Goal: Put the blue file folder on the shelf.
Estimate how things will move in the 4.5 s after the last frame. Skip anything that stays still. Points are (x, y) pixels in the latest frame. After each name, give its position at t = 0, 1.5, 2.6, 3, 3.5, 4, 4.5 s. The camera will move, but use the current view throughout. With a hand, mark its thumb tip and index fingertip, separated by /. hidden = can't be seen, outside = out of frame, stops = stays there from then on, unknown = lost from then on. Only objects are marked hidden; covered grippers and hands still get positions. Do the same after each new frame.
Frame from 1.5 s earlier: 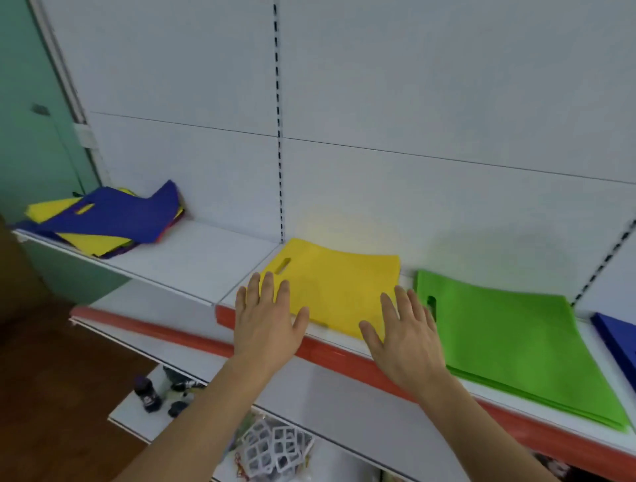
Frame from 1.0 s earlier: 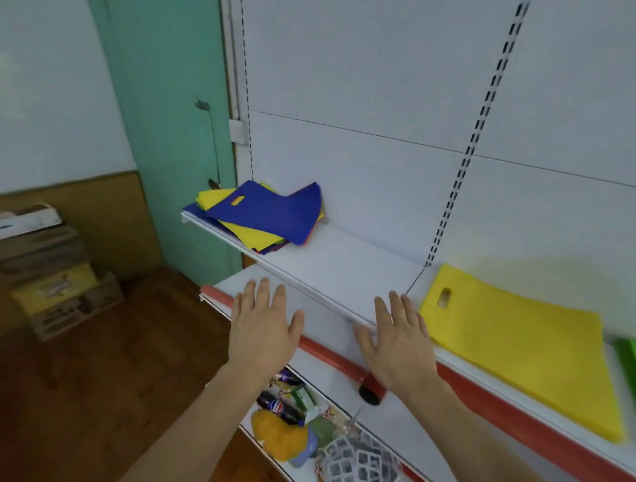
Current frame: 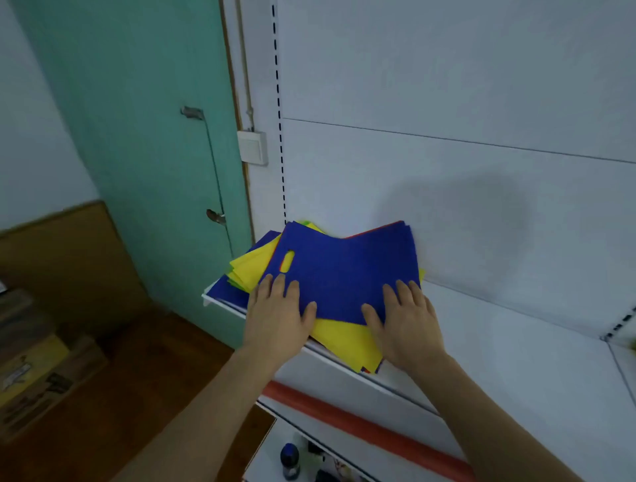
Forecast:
blue bag-like folders with handle slot: (346, 275) (367, 292) (401, 250) (487, 329) outside hidden hidden
left hand: (313, 304)/(294, 282) (338, 303)/(323, 286) (315, 229)/(325, 234) (382, 268)/(390, 257) outside unknown
right hand: (367, 309)/(389, 287) (439, 299)/(438, 315) (494, 315)/(512, 293) (623, 477)/outside unknown

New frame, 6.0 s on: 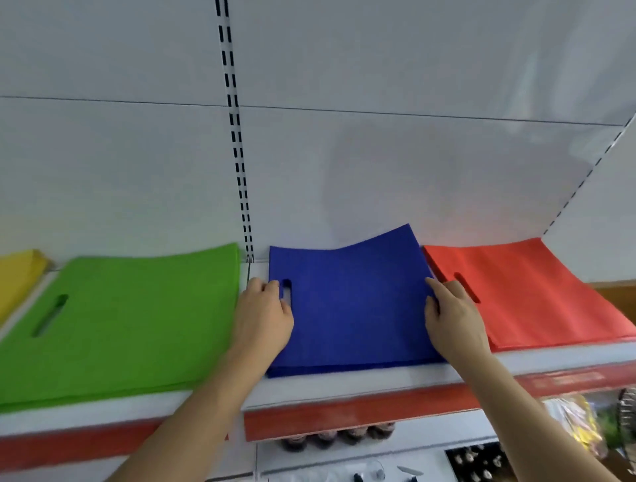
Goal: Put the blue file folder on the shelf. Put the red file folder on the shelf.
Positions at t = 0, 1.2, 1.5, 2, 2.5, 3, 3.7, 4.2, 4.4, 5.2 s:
left hand: (279, 304)/(274, 293) (219, 336)/(174, 306) outside outside outside outside outside outside outside outside
right hand: (432, 304)/(432, 283) (303, 329)/(316, 290) (125, 390)/(164, 325) outside outside outside outside outside outside outside

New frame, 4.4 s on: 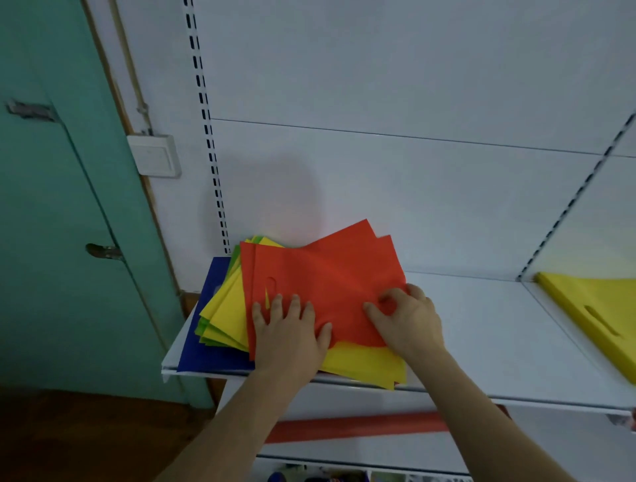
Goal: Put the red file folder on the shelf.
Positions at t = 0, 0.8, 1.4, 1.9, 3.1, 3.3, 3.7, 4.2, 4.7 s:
red bag-like folders with handle slot: (326, 288) (346, 266) (379, 244) (410, 253) outside outside outside outside outside
left hand: (329, 325)/(308, 305) (313, 294)/(283, 262) (293, 262)/(300, 247) (311, 243)/(325, 249) outside outside outside outside outside
right hand: (364, 308)/(380, 303) (415, 270)/(427, 284) (438, 289)/(446, 283) (498, 302)/(525, 286) outside outside outside outside outside

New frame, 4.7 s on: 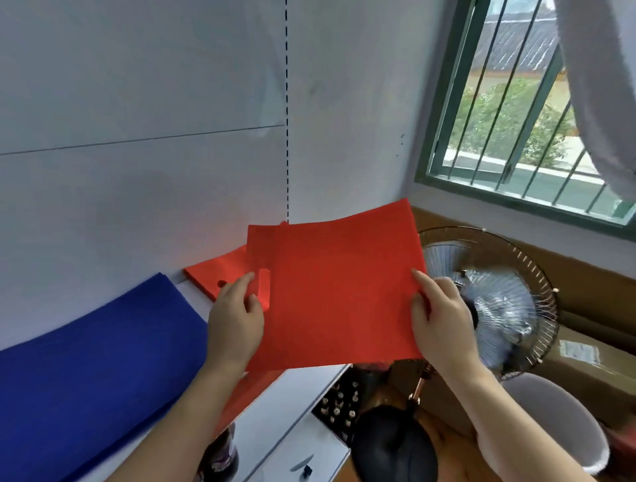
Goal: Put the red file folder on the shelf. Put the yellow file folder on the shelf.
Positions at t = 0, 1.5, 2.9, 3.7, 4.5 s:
red bag-like folders with handle slot: (336, 292) (278, 270) stops
left hand: (250, 297)/(251, 274) (233, 285)/(198, 286) unknown
right hand: (419, 297)/(418, 272) (294, 257)/(293, 241) unknown

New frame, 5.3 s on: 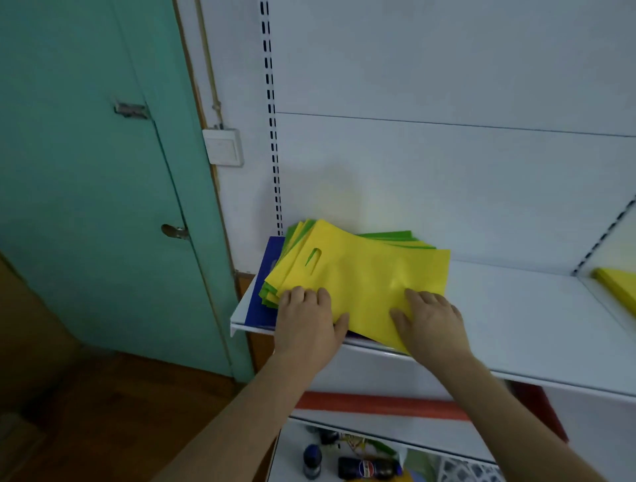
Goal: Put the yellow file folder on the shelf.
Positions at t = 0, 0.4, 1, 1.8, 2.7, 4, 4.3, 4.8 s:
yellow bag-like folders with handle slot: (363, 283) (369, 285) (404, 288) (440, 221) (533, 309) outside outside outside
left hand: (347, 315)/(321, 300) (344, 310)/(311, 286) (362, 306)/(357, 288) (345, 214)/(351, 212) (428, 259)/(431, 242) outside outside/(624, 313) outside/(621, 315)
right hand: (395, 314)/(410, 297) (420, 314)/(424, 314) (450, 310)/(473, 310) (516, 244)/(523, 237) outside outside outside outside

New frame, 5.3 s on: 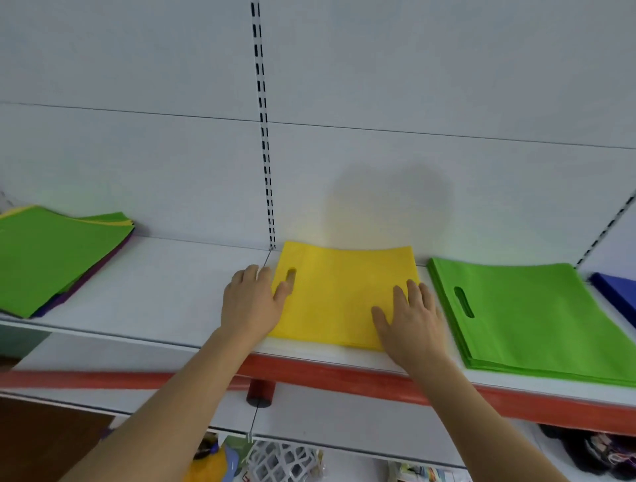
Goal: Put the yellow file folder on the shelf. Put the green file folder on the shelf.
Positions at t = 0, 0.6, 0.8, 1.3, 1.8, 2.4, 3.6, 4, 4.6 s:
green bag-like folders with handle slot: (48, 253) (48, 253) (48, 253) outside outside outside outside outside (46, 262)
left hand: (284, 284)/(267, 278) (91, 316)/(77, 291) (8, 323)/outside outside outside/(6, 257) outside/(1, 260) outside outside (44, 242)/(44, 227)
right hand: (376, 309)/(398, 289) (169, 317)/(207, 286) (93, 332)/(136, 300) (34, 273)/(78, 252) (50, 270)/(93, 258) (80, 281)/(116, 264) (67, 224)/(76, 234) (103, 255)/(101, 241) (120, 334)/(133, 308)

